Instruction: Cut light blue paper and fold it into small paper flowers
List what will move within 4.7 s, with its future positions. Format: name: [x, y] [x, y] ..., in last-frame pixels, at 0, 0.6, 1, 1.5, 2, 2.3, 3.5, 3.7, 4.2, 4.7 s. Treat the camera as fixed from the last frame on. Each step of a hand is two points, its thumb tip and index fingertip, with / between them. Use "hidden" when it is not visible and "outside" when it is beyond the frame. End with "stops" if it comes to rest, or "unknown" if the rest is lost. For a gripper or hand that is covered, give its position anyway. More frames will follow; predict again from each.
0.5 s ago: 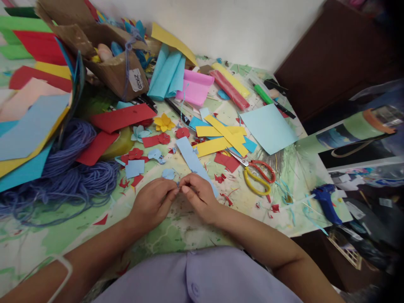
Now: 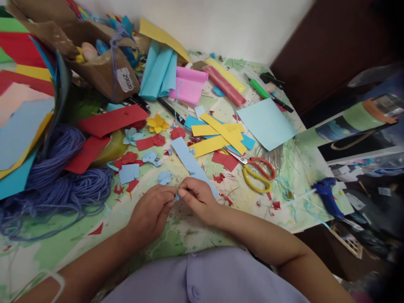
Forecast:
light blue paper flower: [177, 196] [174, 185] [177, 189] [174, 185] [176, 188] [176, 190] [174, 184] [174, 183] [143, 159] [158, 166]
left hand: [171, 202]/[178, 205] [172, 185]/[172, 188] [174, 190]/[175, 194] [172, 185]/[172, 186] [174, 184]/[172, 188] [177, 186]/[175, 185] [174, 185]/[171, 177] [175, 186]/[171, 177] [145, 163]/[137, 154] [158, 171]/[151, 162]
right hand: [178, 192]/[183, 199] [178, 184]/[180, 191] [179, 192]/[178, 193] [177, 190]/[175, 194] [177, 195]/[180, 201] [176, 195]/[181, 202] [183, 179]/[185, 189] [177, 189]/[183, 193] [167, 175]/[170, 169] [163, 173]/[167, 174]

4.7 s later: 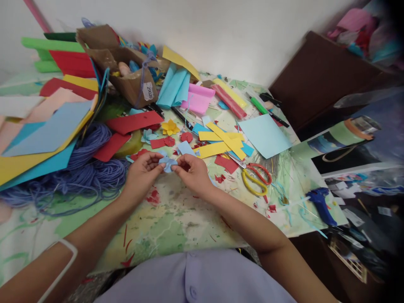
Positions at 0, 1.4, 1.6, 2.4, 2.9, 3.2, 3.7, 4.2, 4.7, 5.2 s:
light blue paper flower: [167, 162] [175, 173] stops
light blue paper flower: hidden [153, 165] [149, 164] [166, 173] [176, 178] [178, 179] [179, 182] [178, 183] [176, 181] [180, 181]
left hand: [169, 164]/[163, 157] [165, 163]/[167, 160] [161, 161]/[163, 158] [168, 161]/[169, 160] [176, 179]/[177, 177] [177, 181]/[182, 175] [178, 184]/[179, 185] [177, 187]/[183, 188] [175, 178]/[176, 182] [179, 179]/[179, 183]

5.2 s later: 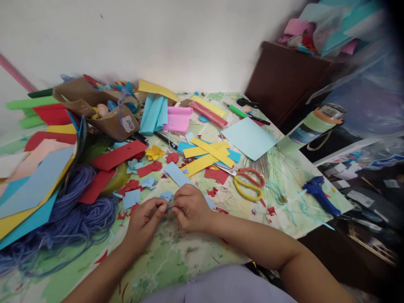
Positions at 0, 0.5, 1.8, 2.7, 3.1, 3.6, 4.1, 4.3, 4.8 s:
light blue paper flower: [169, 206] [170, 202] [153, 204] [146, 202] [146, 202] [147, 200] [152, 205] [157, 207] [163, 198]
red paper flower: [172, 157] [172, 157] [160, 170] [153, 184] [155, 184] [164, 156] [167, 155] stops
left hand: [166, 205]/[168, 208] [167, 205]/[168, 200] [152, 198]/[157, 201] [147, 189]/[148, 190] [148, 188]/[150, 189] [149, 189]/[152, 187] [152, 193]/[154, 191] [155, 196]/[157, 192] [161, 195]/[160, 198]
right hand: [171, 210]/[174, 213] [172, 197]/[179, 208] [157, 172]/[157, 176] [158, 178]/[154, 172] [152, 192]/[146, 177] [161, 162]/[160, 150] [150, 199]/[158, 200] [157, 202]/[162, 207] [164, 192]/[168, 198]

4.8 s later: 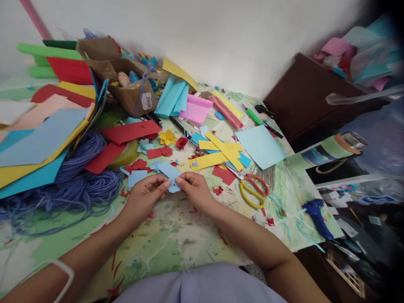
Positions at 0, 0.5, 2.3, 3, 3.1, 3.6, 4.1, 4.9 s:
light blue paper flower: [174, 185] [156, 168] [169, 175] [174, 180] stops
light blue paper flower: [156, 166] hidden hidden hidden hidden [172, 188] [178, 191] [182, 200]
long light blue paper strip: [170, 171] [178, 177] [221, 187] stops
left hand: [172, 182]/[170, 185] [155, 168]/[151, 170] unknown
right hand: [175, 180]/[176, 187] [182, 181]/[186, 176] [169, 169]/[173, 173] [173, 176]/[173, 168] [179, 168]/[178, 165] [173, 195]/[175, 193] [180, 190]/[179, 197] [182, 190]/[183, 202]

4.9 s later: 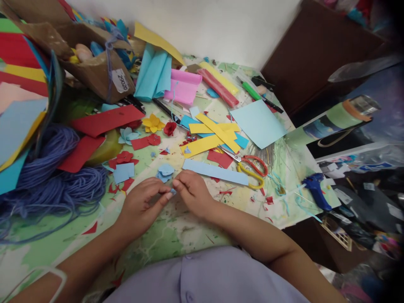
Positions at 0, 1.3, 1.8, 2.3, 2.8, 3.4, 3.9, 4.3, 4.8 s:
light blue paper flower: [173, 191] [178, 183] [170, 188] [170, 188] [172, 190] [169, 185] [168, 172] [163, 169] [163, 169]
small light blue paper flower: [164, 152] [164, 152] [164, 152] [164, 152] [164, 152] [164, 152] [164, 152] [158, 151] [150, 150]
left hand: [171, 193]/[171, 194] [170, 197]/[167, 203] [171, 191]/[169, 191] [167, 191]/[169, 192] [171, 191]/[169, 200] [166, 182]/[165, 192] [171, 195]/[167, 200] [168, 188]/[167, 193] [148, 172]/[151, 172]
right hand: [173, 181]/[176, 192] [177, 176]/[178, 187] [172, 185]/[173, 195] [170, 184]/[174, 190] [173, 182]/[182, 196] [174, 190]/[176, 192] [179, 173]/[176, 177] [163, 155]/[160, 152] [151, 153]/[154, 153]

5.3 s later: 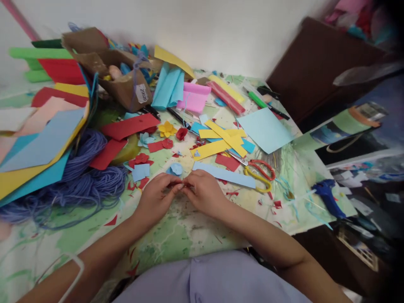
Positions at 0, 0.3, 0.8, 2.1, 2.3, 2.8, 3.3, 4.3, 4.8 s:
small light blue paper flower: [183, 182] [186, 183] [185, 184] [186, 184] [183, 184] [183, 190] [183, 190] [173, 169] [172, 172]
left hand: [181, 184]/[180, 185] [181, 186]/[183, 185] [180, 187]/[180, 188] [186, 187]/[181, 181] [183, 185]/[177, 179] [185, 188]/[181, 183] [185, 186]/[182, 184] [173, 169]/[172, 166] [172, 180]/[170, 156]
right hand: [182, 188]/[182, 190] [185, 189]/[184, 190] [185, 184]/[185, 188] [186, 182]/[187, 187] [185, 183]/[186, 188] [184, 188]/[182, 192] [185, 192]/[188, 196] [177, 167]/[180, 168] [178, 173]/[173, 169]

